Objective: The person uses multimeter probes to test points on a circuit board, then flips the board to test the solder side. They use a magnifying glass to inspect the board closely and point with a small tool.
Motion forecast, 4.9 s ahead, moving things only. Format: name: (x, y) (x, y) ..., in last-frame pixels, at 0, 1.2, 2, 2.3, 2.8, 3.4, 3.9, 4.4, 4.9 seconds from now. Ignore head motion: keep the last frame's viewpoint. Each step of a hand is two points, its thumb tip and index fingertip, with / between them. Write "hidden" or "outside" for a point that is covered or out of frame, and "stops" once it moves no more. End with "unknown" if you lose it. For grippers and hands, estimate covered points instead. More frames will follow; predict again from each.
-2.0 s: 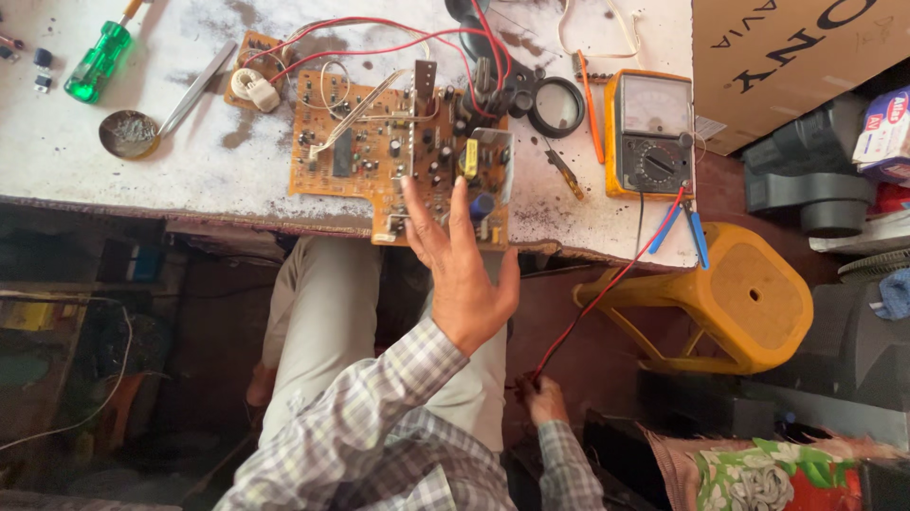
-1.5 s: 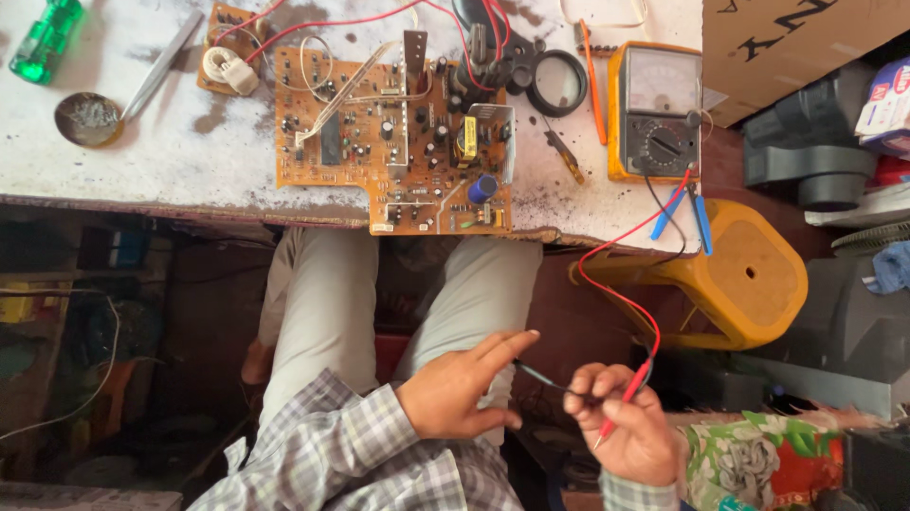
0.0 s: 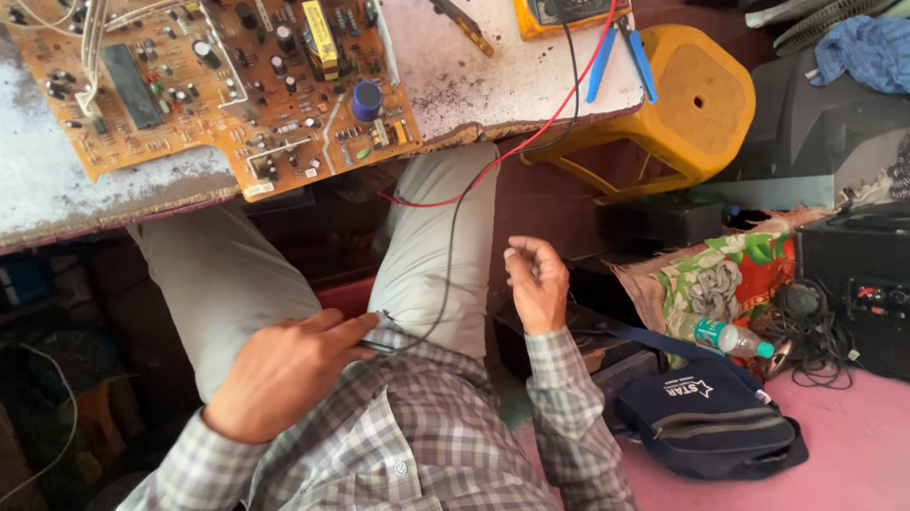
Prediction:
large brown and green circuit board: (227, 78) (227, 78) (227, 78) (227, 78) (198, 32) (142, 75) stops
red multimeter probe: (391, 199) (562, 256) (772, 168) (493, 55) (340, 73) (369, 90) (233, 122) (253, 140) (260, 146)
black multimeter probe: (373, 326) (180, 276) (216, 198) (214, 201) (237, 185) (221, 264) (220, 233) (209, 211) (230, 218)
left hand: (367, 354)/(375, 315) (180, 221)/(133, 166) (232, 185)/(202, 161) (238, 183)/(208, 155) (260, 173)/(239, 150) (253, 233)/(213, 209) (239, 207)/(216, 185) (231, 196)/(206, 181) (250, 195)/(224, 183)
right hand: (508, 247)/(509, 238) (569, 241)/(575, 235) (784, 181)/(776, 169) (521, 101)/(525, 45) (350, 123)/(333, 86) (409, 146)/(435, 106) (328, 172)/(310, 134) (296, 164)/(293, 151) (291, 171)/(293, 159)

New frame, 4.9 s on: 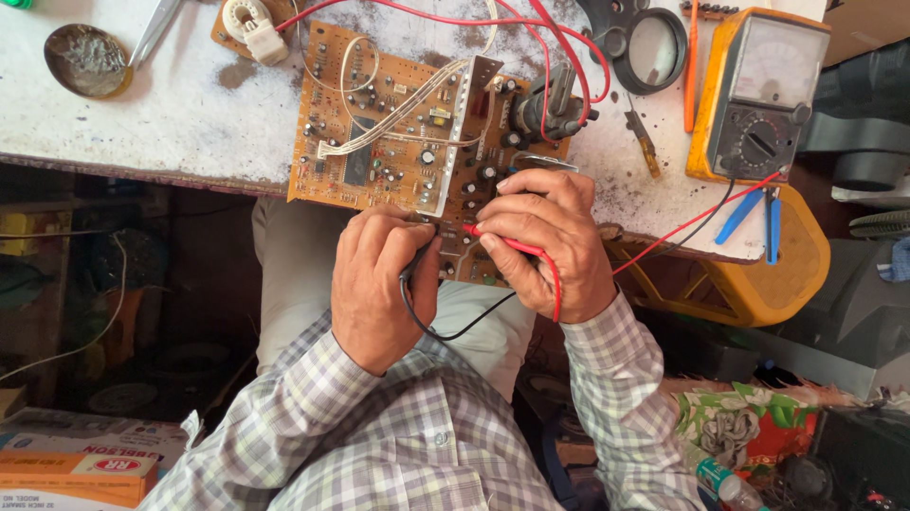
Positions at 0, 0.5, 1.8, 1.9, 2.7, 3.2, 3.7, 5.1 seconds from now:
red multimeter probe: (503, 240) (504, 242) (481, 244) (479, 245) (483, 246) (484, 245) hidden (510, 229)
black multimeter probe: (417, 257) (414, 257) (362, 250) (363, 252) (367, 254) (366, 255) (366, 255) (411, 248)
left hand: (434, 242)/(428, 232) (433, 243)/(425, 232) (383, 237)/(374, 237) (386, 236)/(376, 237) (390, 239)/(382, 237) (391, 238)/(380, 236) (392, 238)/(381, 237) (429, 239)/(421, 224)
right hand: (479, 239)/(485, 231) (473, 239)/(483, 231) (458, 252)/(465, 237) stops

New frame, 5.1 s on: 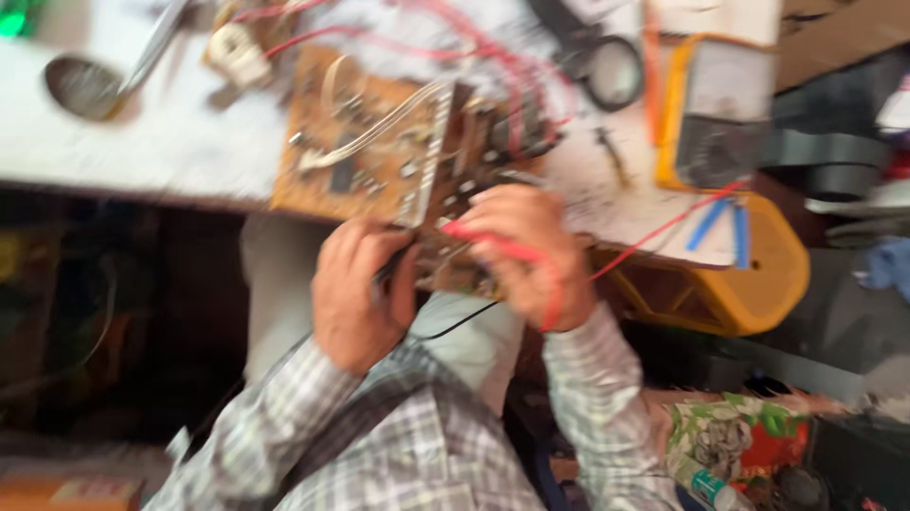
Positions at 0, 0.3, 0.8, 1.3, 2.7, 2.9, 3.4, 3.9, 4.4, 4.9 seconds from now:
red multimeter probe: (486, 240) (504, 232) (481, 247) (477, 245) (467, 240) (464, 239) (461, 239) (455, 240) stops
black multimeter probe: (394, 261) (387, 264) (383, 259) (381, 259) (366, 257) (363, 256) (358, 256) (337, 258) (355, 253) (352, 251)
left hand: (412, 252)/(402, 238) (407, 256)/(399, 243) (401, 259)/(391, 243) (397, 255)/(390, 243) (386, 250)/(384, 243) (383, 248)/(381, 242) (372, 251)/(375, 243) (361, 249)/(359, 251) (363, 254)/(368, 237) (370, 246)/(368, 237)
right hand: (470, 249)/(467, 229) (492, 231)/(493, 220) (461, 247)/(467, 242) (451, 247)/(464, 242) (441, 245)/(456, 242) (437, 247)/(454, 241) (435, 247)/(449, 239) (426, 254)/(439, 240) (432, 243)/(446, 234) (429, 241)/(444, 236)

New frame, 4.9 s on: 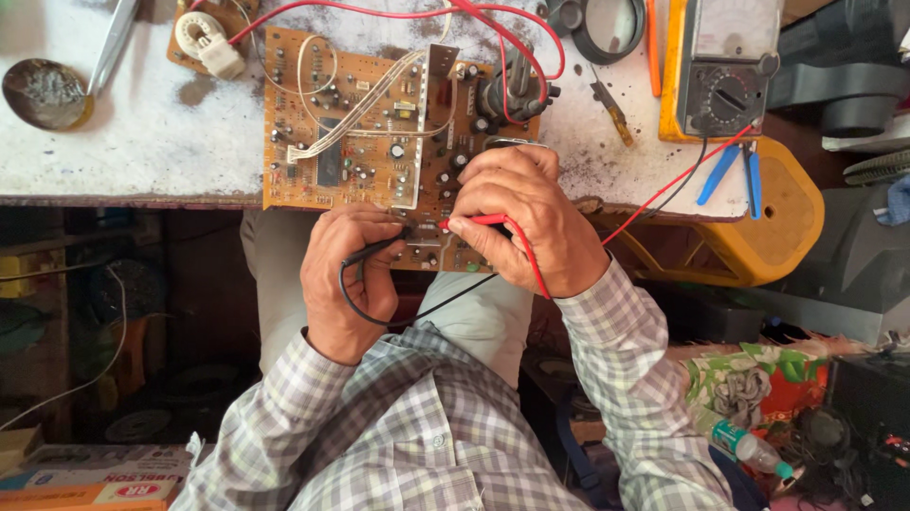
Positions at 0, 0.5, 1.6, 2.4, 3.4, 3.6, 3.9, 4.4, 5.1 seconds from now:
red multimeter probe: (475, 220) (475, 220) (475, 219) (474, 219) (484, 206) (491, 175) (496, 118) (502, 99) (541, 15)
black multimeter probe: (377, 246) (374, 245) (374, 245) (374, 245) (392, 296) (415, 279) (397, 226) (409, 125) (471, 31)
left hand: (393, 238)/(392, 231) (396, 236)/(391, 229) (394, 236)/(391, 227) (393, 236)/(390, 228) (411, 257)/(405, 249) (427, 265)/(420, 256) (418, 203)/(408, 186) (422, 116)/(421, 91) (473, 39)/(481, 16)
right hand: (450, 230)/(464, 223) (448, 230)/(462, 224) (447, 229)/(463, 221) (446, 229)/(461, 221) (460, 210)/(468, 202) (470, 177)/(472, 166) (478, 126)/(479, 106) (477, 95)/(490, 86) (515, 26)/(529, 16)

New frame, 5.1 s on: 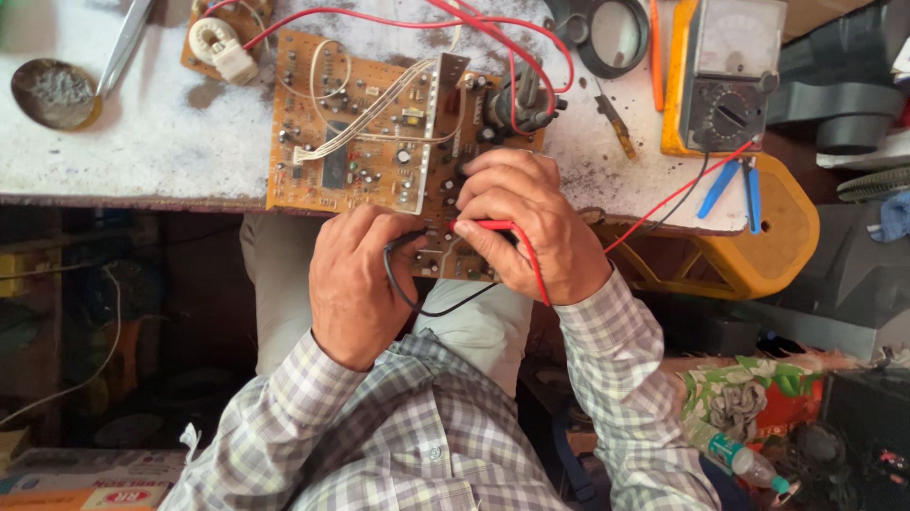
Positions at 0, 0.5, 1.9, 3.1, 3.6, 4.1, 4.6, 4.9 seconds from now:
red multimeter probe: (483, 224) (605, 274) (502, 287) (622, 322) (613, 347) (619, 356) (619, 336) (608, 355)
black multimeter probe: (407, 238) (486, 288) (392, 300) (424, 426) (435, 427) (434, 429) (425, 402) (520, 411)
left hand: (411, 242)/(416, 228) (493, 280)/(497, 268) (398, 299)/(397, 291) (443, 400)/(440, 399) (451, 408)/(447, 405) (454, 409)/(449, 400) (445, 378)/(445, 362) (497, 449)/(506, 422)
right hand: (456, 234)/(469, 225) (572, 284)/(591, 267) (485, 295)/(488, 276) (625, 323)/(625, 304) (610, 340)/(616, 326) (604, 355)/(615, 333) (589, 325)/(589, 306) (580, 350)/(573, 323)

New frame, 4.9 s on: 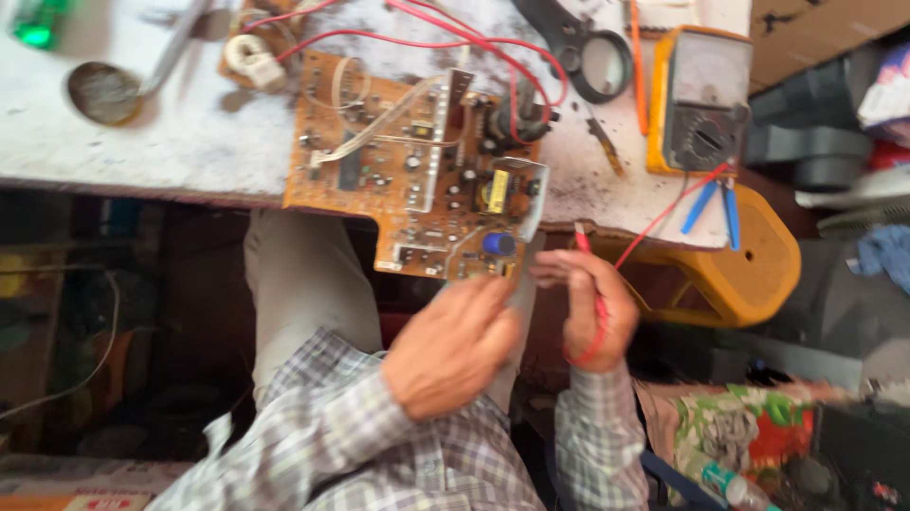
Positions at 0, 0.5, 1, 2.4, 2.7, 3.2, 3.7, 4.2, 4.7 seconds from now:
large brown and green circuit board: (415, 163) (415, 163) (420, 164) (449, 85) stops
red multimeter probe: (591, 277) (655, 305) (692, 309) (578, 265) (520, 253) (542, 215) (489, 210) (491, 184) (489, 185)
black multimeter probe: (521, 307) (647, 322) (667, 300) (554, 269) (487, 271) (366, 249) (369, 215) (375, 219) (360, 188)
left hand: (501, 340)/(509, 314) (595, 331)/(588, 305) (540, 244)/(539, 182) (329, 131)/(320, 69) (375, 204)/(362, 171) (400, 223)/(391, 202) (391, 202)/(375, 181) (379, 196)/(388, 162) (348, 173)/(356, 150)
right hand: (569, 273)/(563, 253) (639, 323)/(634, 296) (686, 308)/(677, 291) (542, 268)/(543, 250) (465, 275)/(477, 252) (499, 252)/(500, 205) (472, 203)/(478, 185) (476, 183)/(483, 161) (478, 179)/(485, 161)

